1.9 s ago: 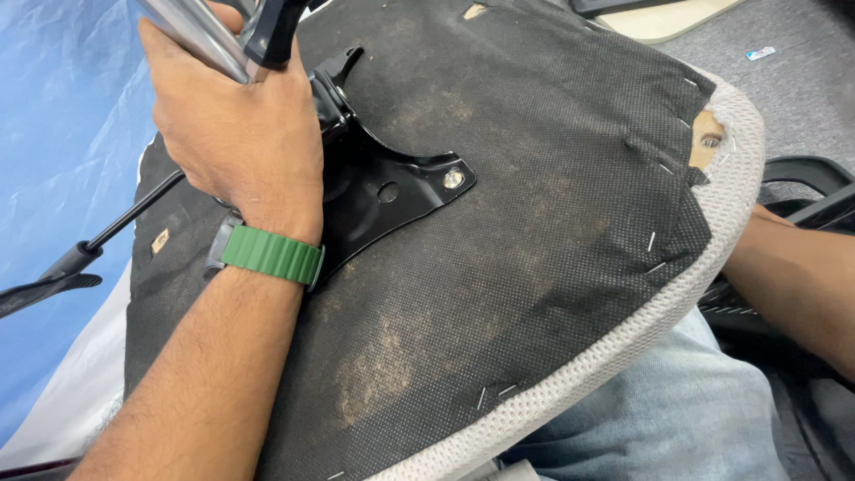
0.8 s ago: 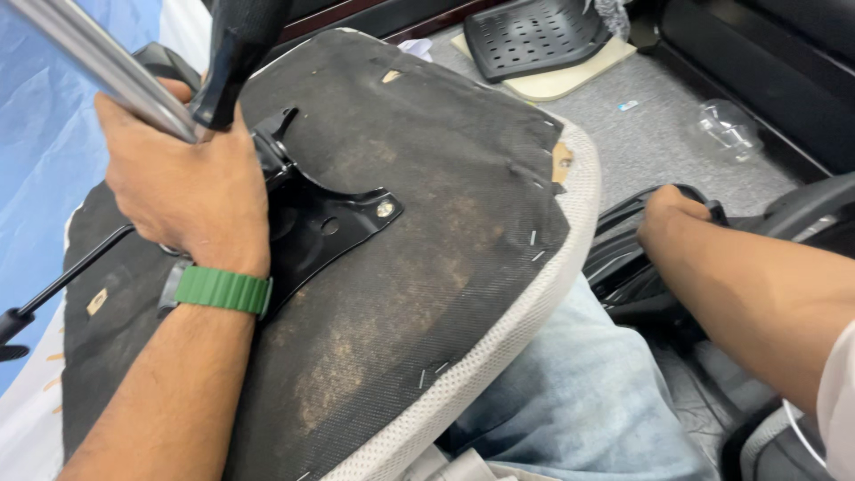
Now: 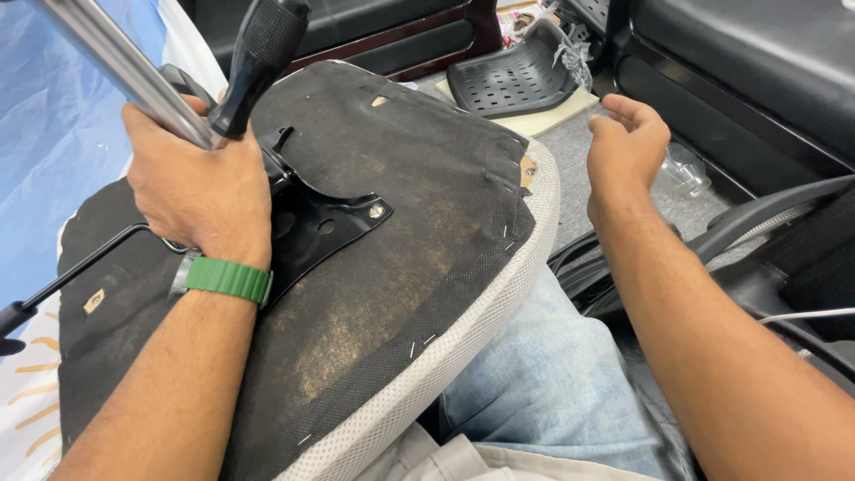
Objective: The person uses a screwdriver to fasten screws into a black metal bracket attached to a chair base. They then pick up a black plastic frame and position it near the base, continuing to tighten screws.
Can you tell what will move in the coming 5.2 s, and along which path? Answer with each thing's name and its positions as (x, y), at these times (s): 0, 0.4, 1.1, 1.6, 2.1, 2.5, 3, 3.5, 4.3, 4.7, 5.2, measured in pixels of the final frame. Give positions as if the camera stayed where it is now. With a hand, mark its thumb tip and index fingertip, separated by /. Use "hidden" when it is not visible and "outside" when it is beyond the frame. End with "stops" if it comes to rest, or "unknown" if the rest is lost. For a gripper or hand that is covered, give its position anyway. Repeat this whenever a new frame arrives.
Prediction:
black-handled screwdriver: (230, 118) (238, 122) (194, 102) (253, 85) (277, 37) (407, 25) (439, 85) (409, 89) (401, 120) (393, 135) (387, 116)
office chair seat with metal bracket and gas cylinder: (314, 243) (311, 256) (315, 270) (353, 274) (353, 257) (339, 253) (348, 261) (336, 279) (306, 302) stops
left hand: (237, 105)/(186, 115) (235, 107)/(183, 121) (211, 88)/(196, 113) (269, 93)/(250, 101) (312, 94)/(279, 102) (276, 85)/(255, 98) (240, 23)/(276, 120) (220, 38)/(264, 129) (342, 109)/(340, 118) (406, 223)/(395, 212) (402, 226)/(394, 214)
right hand: (596, 118)/(606, 97) (419, 62)/(421, 47) (204, 80)/(215, 64) (183, 37)/(221, 37) outside outside outside/(414, 34) outside/(380, 37) (397, 24)/(380, 46) (373, 47)/(364, 66) (369, 36)/(359, 41)

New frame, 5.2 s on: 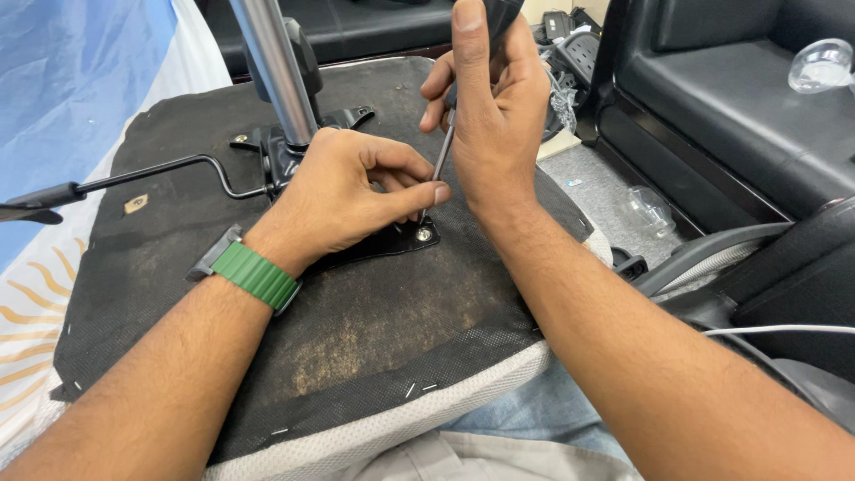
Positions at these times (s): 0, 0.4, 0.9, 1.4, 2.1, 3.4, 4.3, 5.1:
black-handled screwdriver: (454, 96) (434, 95) (426, 106) (422, 119) (420, 111) (419, 119) (422, 116) (433, 111)
silver screw: (423, 234) (423, 234) (415, 236) (416, 239) (418, 238) (408, 242) (422, 235) (457, 227)
left hand: (442, 195)/(433, 186) (429, 180)/(424, 182) (431, 188)/(423, 191) (431, 199)/(420, 197) (438, 205)/(434, 205) (433, 204)/(428, 216) (433, 199)/(437, 198) (441, 207)/(446, 204)
right hand: (468, 23)/(445, 29) (423, 29)/(417, 49) (409, 39)/(401, 63) (398, 54)/(390, 42) (371, 72)/(393, 102) (388, 72)/(379, 46) (395, 64)/(431, 52) (410, 94)/(453, 84)

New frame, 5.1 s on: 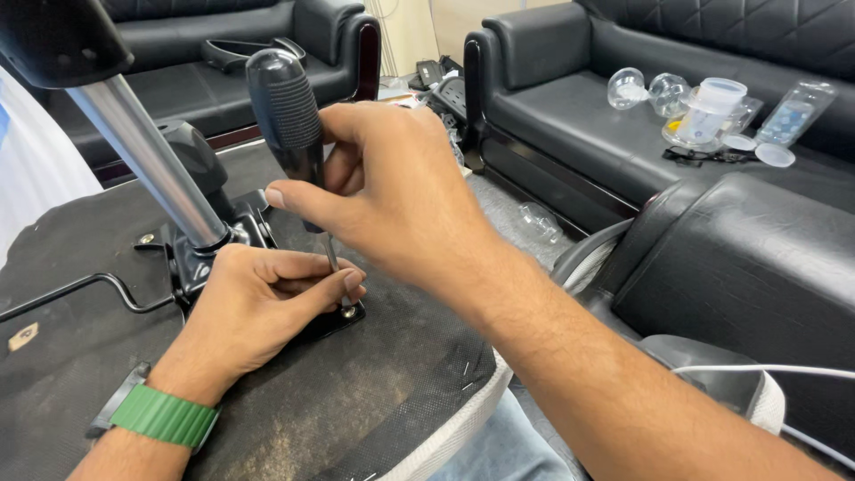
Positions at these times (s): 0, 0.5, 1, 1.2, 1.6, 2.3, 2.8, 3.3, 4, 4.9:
black-handled screwdriver: (313, 200) (328, 189) (326, 200) (328, 206) (328, 201) (320, 198) (314, 198) (306, 198) (293, 195) (303, 196)
silver screw: (349, 311) (363, 305) (358, 303) (360, 302) (363, 299) (357, 306) (330, 315) (317, 319) (308, 312) (319, 311)
left hand: (343, 282)/(350, 276) (365, 286)/(365, 277) (372, 279)/(364, 267) (374, 278)/(367, 270) (374, 279)/(367, 270) (370, 282)/(361, 275) (357, 286)/(349, 280) (350, 289)/(336, 288) (337, 278)/(339, 275) (348, 282)/(338, 284)
right hand: (278, 197)/(320, 180) (307, 198)/outside (237, 118)/(266, 42) (242, 127)/(263, 51) (263, 123)/(250, 40) (256, 140)/(235, 29) (236, 111)/(244, 45) (225, 126)/(224, 44) (209, 117)/(268, 105) (210, 121)/(273, 66)

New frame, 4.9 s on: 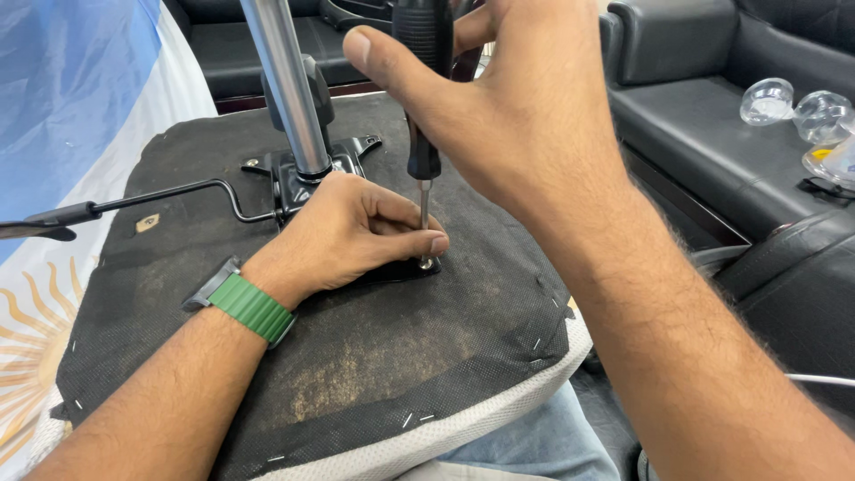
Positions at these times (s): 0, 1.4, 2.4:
silver screw: (425, 263) (432, 256) (446, 262)
right hand: (368, 56)/(433, 8) (426, 46)/(436, 35) (409, 26)/outside

